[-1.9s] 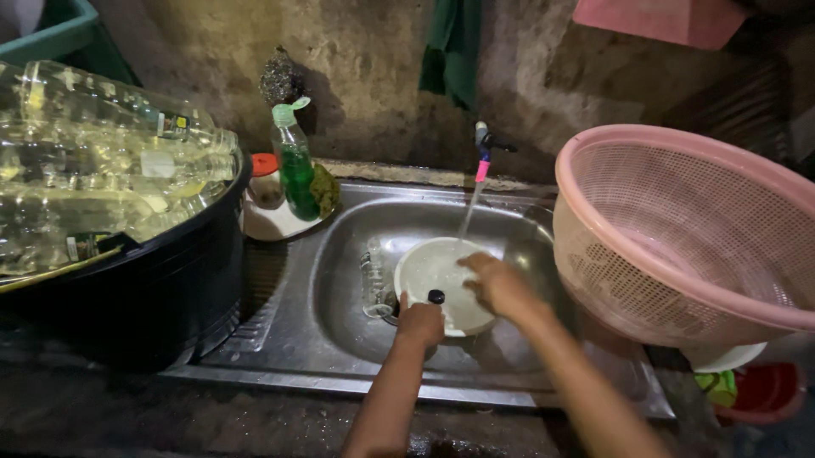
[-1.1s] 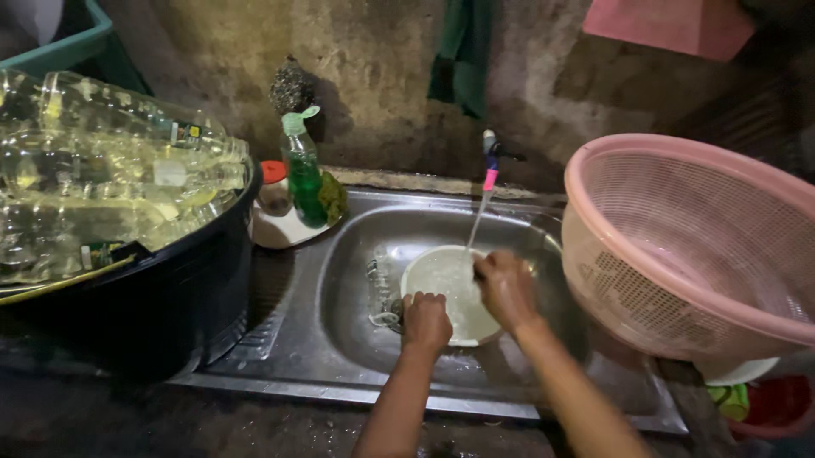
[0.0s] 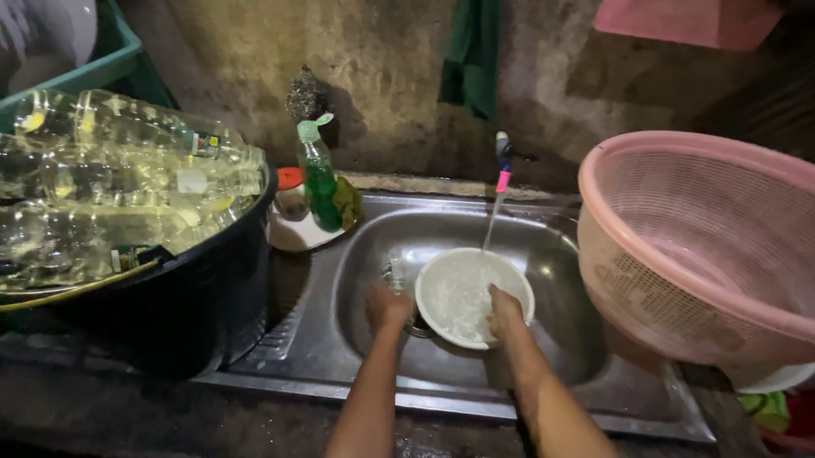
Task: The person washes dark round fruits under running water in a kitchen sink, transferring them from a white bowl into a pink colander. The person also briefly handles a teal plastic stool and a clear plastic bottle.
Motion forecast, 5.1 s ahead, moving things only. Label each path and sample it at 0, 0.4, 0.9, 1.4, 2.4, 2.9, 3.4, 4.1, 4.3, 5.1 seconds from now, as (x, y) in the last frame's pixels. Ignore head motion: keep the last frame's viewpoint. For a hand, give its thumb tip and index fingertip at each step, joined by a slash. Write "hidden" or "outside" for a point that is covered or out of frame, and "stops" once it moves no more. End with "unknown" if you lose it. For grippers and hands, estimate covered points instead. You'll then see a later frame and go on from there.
clear plastic bottle: (393, 280) (398, 277) (401, 286) (402, 285) (473, 283) (485, 269) (488, 260) stops
left hand: (402, 295)/(383, 285) (416, 296)/(382, 283) (420, 298)/(387, 295) (386, 272)/(405, 275) (462, 276)/(470, 283) (487, 283)/(467, 265) (494, 277)/(472, 252) (480, 262)/(476, 259) (477, 262)/(478, 258) (468, 258)/(469, 261)
right hand: (488, 282)/(487, 289) (476, 265)/(456, 265) (470, 273)/(450, 279) (482, 275)/(473, 277) (470, 275)/(497, 265) (471, 288)/(505, 273) (469, 280)/(508, 265) (478, 277)/(511, 260) (475, 277)/(511, 260) (478, 263)/(511, 257)

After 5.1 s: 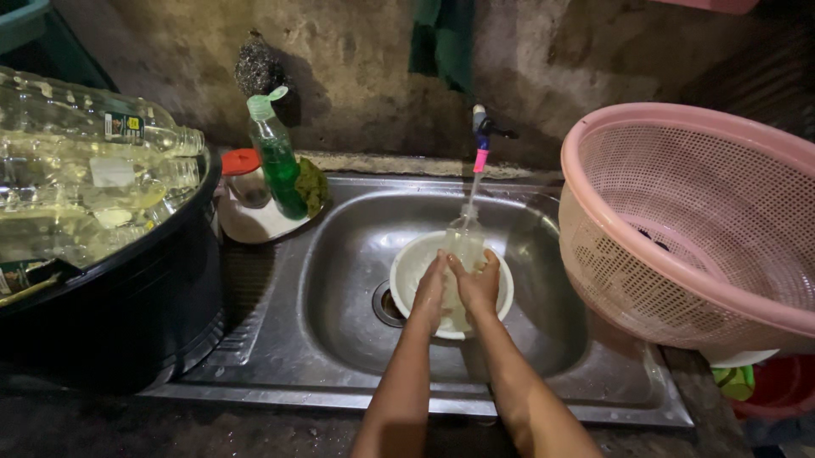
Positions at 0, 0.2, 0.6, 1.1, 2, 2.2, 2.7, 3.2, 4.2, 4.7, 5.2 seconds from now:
clear plastic bottle: (462, 254) (461, 272) (462, 264) (453, 263) (463, 251) (447, 263) (451, 281) (457, 263) (456, 268) (459, 264) (460, 261)
left hand: (439, 255)/(441, 257) (445, 259)/(445, 260) (394, 251)/(409, 256) (387, 255)/(400, 260) (391, 255)/(401, 259) (392, 254)/(402, 258) (427, 250)/(448, 265) (434, 264)/(437, 266) (440, 263)/(443, 272) (446, 262)/(446, 266) (446, 260)/(446, 264)
right hand: (450, 259)/(484, 251) (471, 242)/(492, 240) (499, 245)/(512, 245) (500, 246)/(497, 241) (501, 242)/(493, 248) (492, 244)/(489, 241) (484, 241)/(474, 243) (455, 262)/(482, 245) (450, 272)/(481, 243) stops

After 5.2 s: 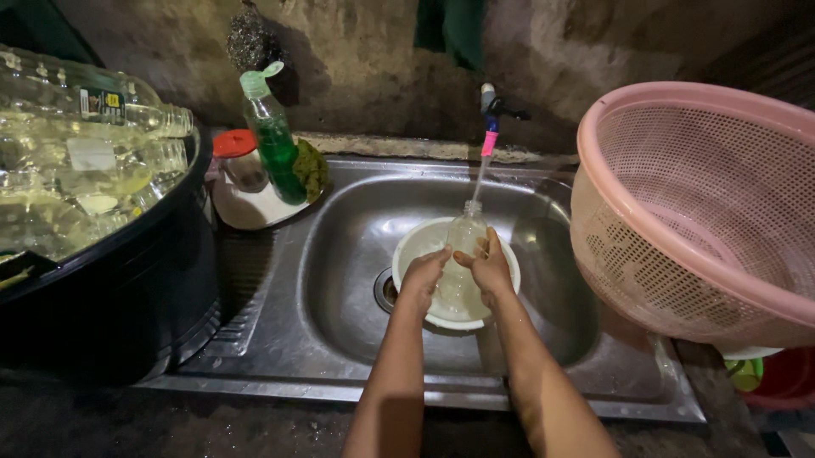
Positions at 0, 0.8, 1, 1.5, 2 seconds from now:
clear plastic bottle: (463, 249) (457, 241) (455, 250) (439, 256) (468, 234)
left hand: (449, 248)/(449, 252) (437, 243)/(438, 249) (433, 246)/(435, 245) (392, 238)/(401, 239) (395, 240)/(406, 243)
right hand: (456, 256)/(489, 227) (461, 240)/(510, 207) (465, 232)/(508, 201) (486, 230)/(489, 226) (506, 230)/(499, 228)

